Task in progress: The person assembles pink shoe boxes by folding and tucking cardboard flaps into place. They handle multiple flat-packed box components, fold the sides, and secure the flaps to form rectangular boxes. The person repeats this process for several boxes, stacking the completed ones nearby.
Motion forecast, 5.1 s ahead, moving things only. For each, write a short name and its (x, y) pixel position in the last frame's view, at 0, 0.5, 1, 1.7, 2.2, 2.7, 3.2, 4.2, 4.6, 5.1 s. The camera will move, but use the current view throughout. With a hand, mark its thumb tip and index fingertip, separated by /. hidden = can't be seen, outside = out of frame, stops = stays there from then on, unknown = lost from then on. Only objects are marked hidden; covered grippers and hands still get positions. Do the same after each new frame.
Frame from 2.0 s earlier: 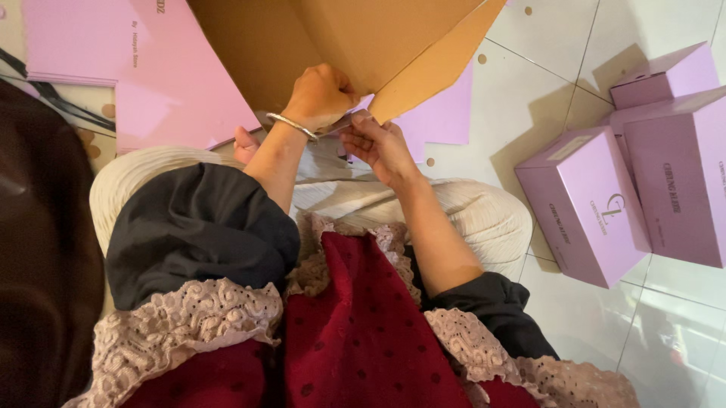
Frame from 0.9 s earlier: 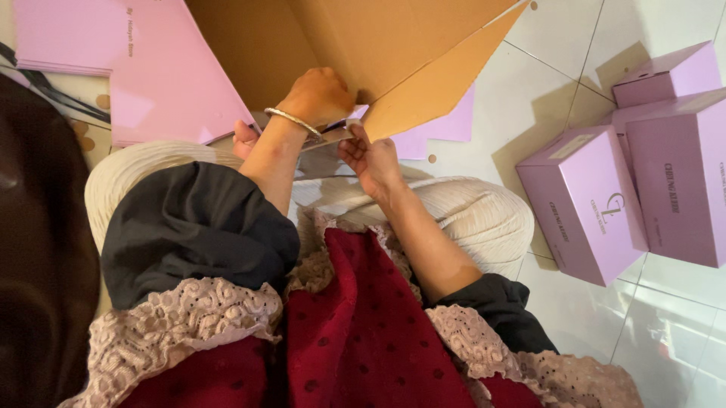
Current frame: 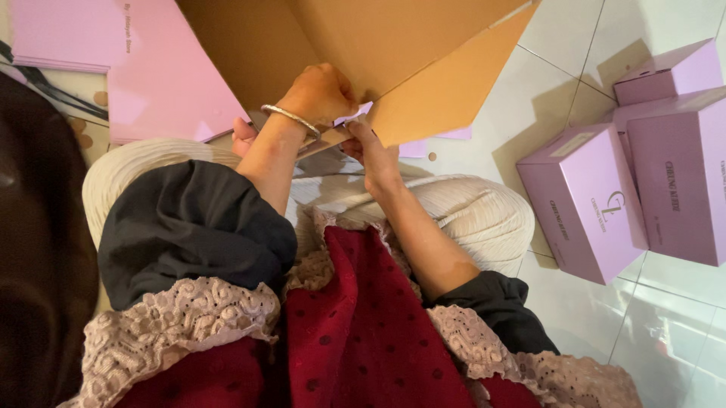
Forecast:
left hand: (353, 108)/(347, 103) (347, 113)/(353, 107) (338, 116)/(349, 111) (343, 123)/(347, 118) (346, 122)/(354, 115) (352, 118)/(347, 113) (360, 116)/(362, 114) (377, 117)/(360, 118) (365, 120)/(352, 126) (362, 124)/(353, 132)
right hand: (354, 124)/(353, 125) (357, 121)/(357, 120) (355, 123)/(352, 124) (363, 124)/(353, 127) (373, 118)/(359, 124) (373, 125)/(364, 124) (371, 120)/(363, 131) (380, 113)/(374, 120) (374, 125)/(372, 126) (370, 135)/(377, 131)

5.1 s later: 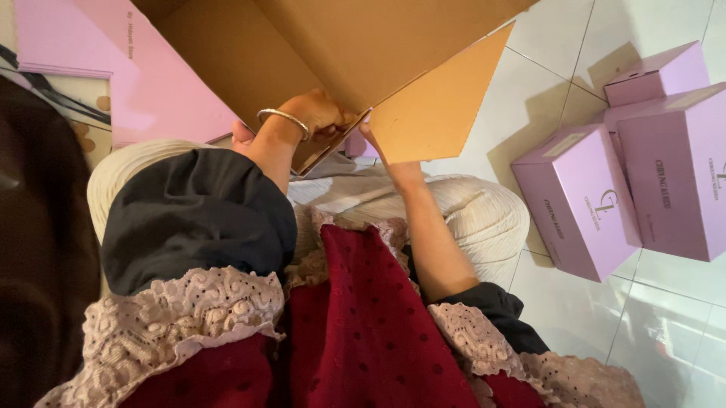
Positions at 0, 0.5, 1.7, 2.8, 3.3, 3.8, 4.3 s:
pink cardboard shoe box: (323, 59) (321, 53) (370, 51) (407, 32) (442, 34) (427, 103) (423, 131)
left hand: (356, 117)/(347, 125) (365, 115)/(350, 108) (340, 118)/(342, 120) (318, 76)/(263, 12) (372, 96)/(313, 58) (311, 32)/outside (246, 11)/outside
right hand: (364, 128)/(371, 124) (363, 120)/(373, 113) (372, 112)/(376, 116) (388, 112)/(450, 80) (539, 106)/(545, 77) (720, 41)/outside outside

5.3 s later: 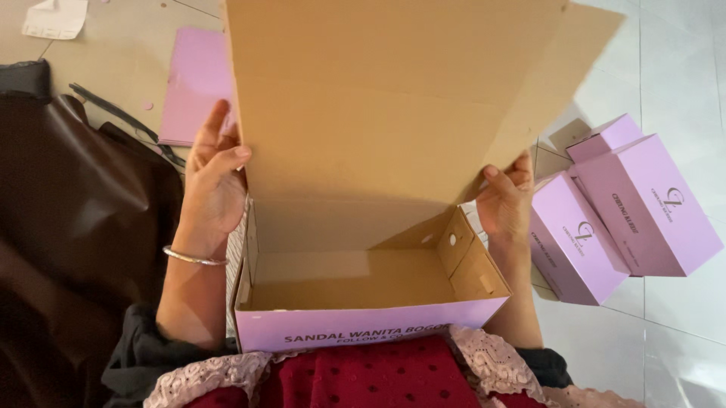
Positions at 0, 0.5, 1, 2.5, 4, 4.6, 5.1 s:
pink cardboard shoe box: (374, 221) (371, 226) (370, 233) (364, 232) (368, 236) (361, 232) (378, 249)
left hand: (244, 151)/(229, 101) (249, 195)/(246, 187) (253, 235)/(259, 217) (274, 158)/(278, 136) (200, 180)/(236, 162) (271, 202)/(264, 142) (289, 206)/(302, 173)
right hand: (489, 170)/(512, 142) (491, 225)/(494, 195) (490, 240)/(476, 217) (361, 122)/(374, 96) (526, 126)/(603, 100) (462, 171)/(464, 165) (482, 182)/(464, 165)

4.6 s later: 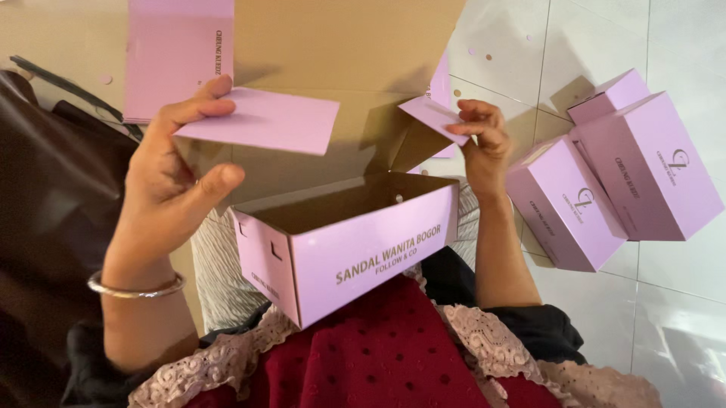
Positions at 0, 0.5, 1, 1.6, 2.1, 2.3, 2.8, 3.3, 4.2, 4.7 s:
pink cardboard shoe box: (346, 204) (361, 222) (376, 217) (370, 224) (375, 229) (374, 234) (368, 233) (356, 224) (355, 234) (357, 232)
left hand: (240, 178)/(230, 113) (260, 182)/(274, 145) (216, 254)/(256, 196) (238, 252)/(274, 199) (257, 169)/(210, 77) (261, 147)/(264, 114) (261, 152)/(273, 144) (253, 126)/(241, 73) (201, 131)/(187, 69) (220, 119)/(206, 93)
right hand: (451, 135)/(452, 129) (470, 146)/(451, 129) (502, 180)/(491, 175) (497, 194)/(477, 182) (484, 198)/(473, 183) (502, 203)/(476, 183) (544, 126)/(543, 81) (523, 70)/(470, 54) (551, 106)/(508, 83) (473, 158)/(507, 118)

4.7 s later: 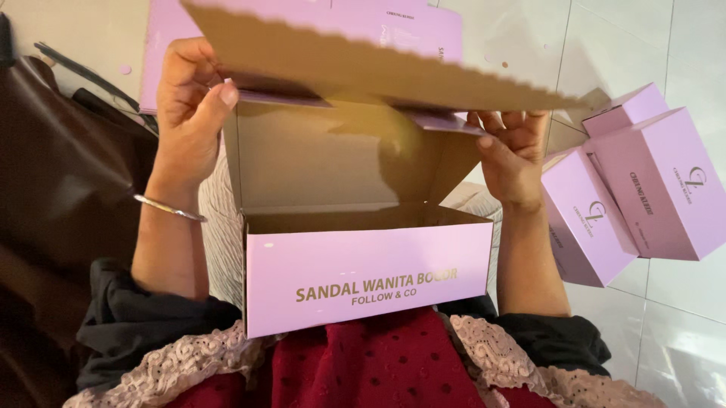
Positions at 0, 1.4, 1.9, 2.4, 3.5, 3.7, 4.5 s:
pink cardboard shoe box: (363, 210) (373, 212) (373, 215) (377, 225) (357, 234) (344, 229) (351, 209)
left hand: (233, 87)/(221, 60) (266, 85)/(262, 60) (274, 103)/(274, 112) (311, 128)/(303, 94) (303, 121)/(292, 113) (301, 130)/(290, 116) (217, 348)/(129, 84)
right hand: (482, 144)/(519, 103) (458, 116)/(493, 97) (455, 128)/(473, 129) (464, 127)/(474, 136) (453, 130)/(449, 121) (456, 160)/(449, 135) (492, 215)/(470, 178)

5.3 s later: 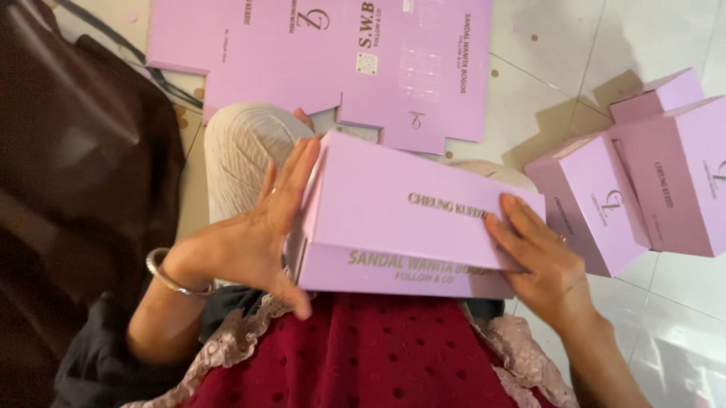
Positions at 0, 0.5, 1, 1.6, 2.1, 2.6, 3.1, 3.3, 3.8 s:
pink cardboard shoe box: (414, 221) (414, 205) (423, 193) (414, 192) (426, 128) (421, 73) (410, 79) (409, 77) (418, 73)
left hand: (299, 321)/(302, 142) (347, 245)/(319, 109) (271, 223)/(248, 110) (255, 199)/(254, 118) (335, 179)/(295, 25) (350, 87)/(329, 24) (353, 93)/(326, 91) (349, 93)/(330, 94) (366, 60)/(342, 63)
right hand: (509, 254)/(491, 217) (508, 239)/(498, 199) (581, 320)/(654, 179) (541, 265)/(603, 214) (533, 210)/(536, 171) (474, 119)/(495, 89) (457, 106)/(461, 123) (461, 108)/(463, 126) (497, 100)/(471, 110)

